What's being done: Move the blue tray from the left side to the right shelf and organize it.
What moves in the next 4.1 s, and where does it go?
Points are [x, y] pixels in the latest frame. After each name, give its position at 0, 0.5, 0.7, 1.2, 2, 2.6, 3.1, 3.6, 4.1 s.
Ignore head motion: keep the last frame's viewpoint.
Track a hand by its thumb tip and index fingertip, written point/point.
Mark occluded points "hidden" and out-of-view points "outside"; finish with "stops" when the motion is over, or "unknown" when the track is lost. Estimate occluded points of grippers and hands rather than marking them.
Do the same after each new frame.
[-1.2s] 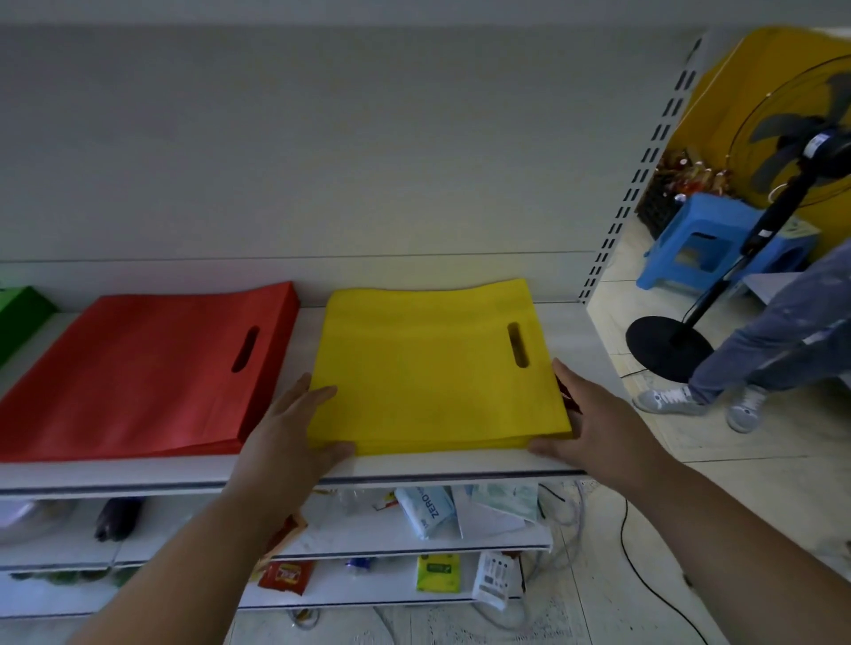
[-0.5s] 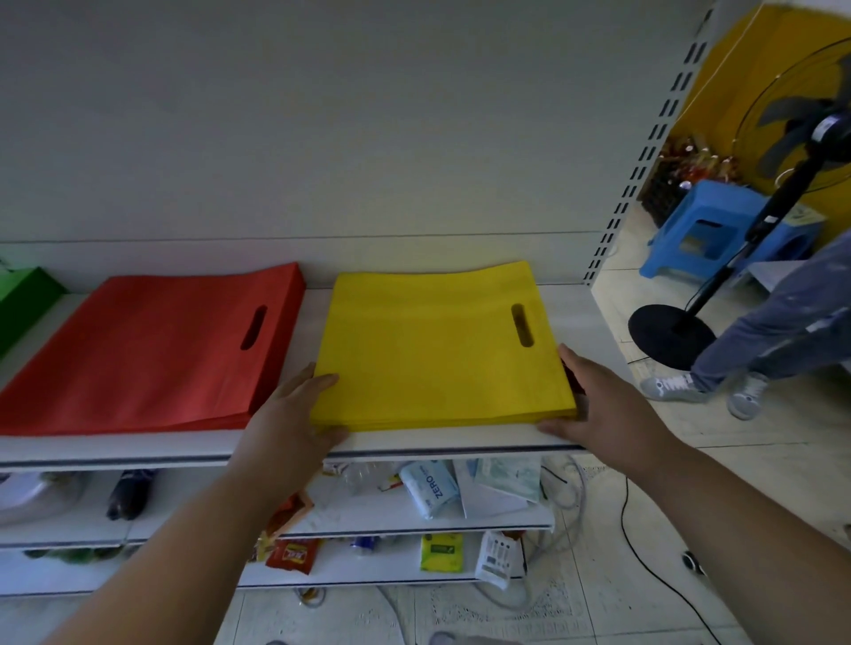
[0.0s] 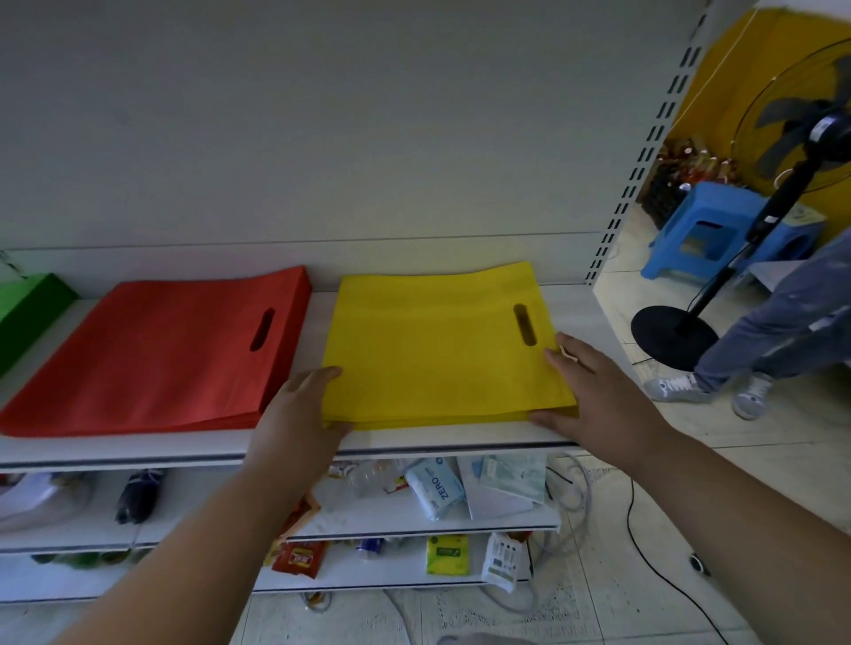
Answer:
left hand: [348, 417]/[338, 361] [344, 418]/[330, 356] [357, 418]/[334, 363] [377, 415]/[359, 354] [415, 367]/[398, 324] [398, 327]/[384, 297] [399, 328]/[382, 293] [399, 329]/[382, 296] [399, 371]/[393, 329]
right hand: [529, 416]/[546, 346] [441, 426]/[452, 383] [400, 424]/[410, 398] [418, 390]/[427, 372] [409, 321]/[412, 289] [395, 309]/[387, 287] [451, 312]/[503, 267] [457, 360]/[478, 312] [465, 365]/[492, 308]

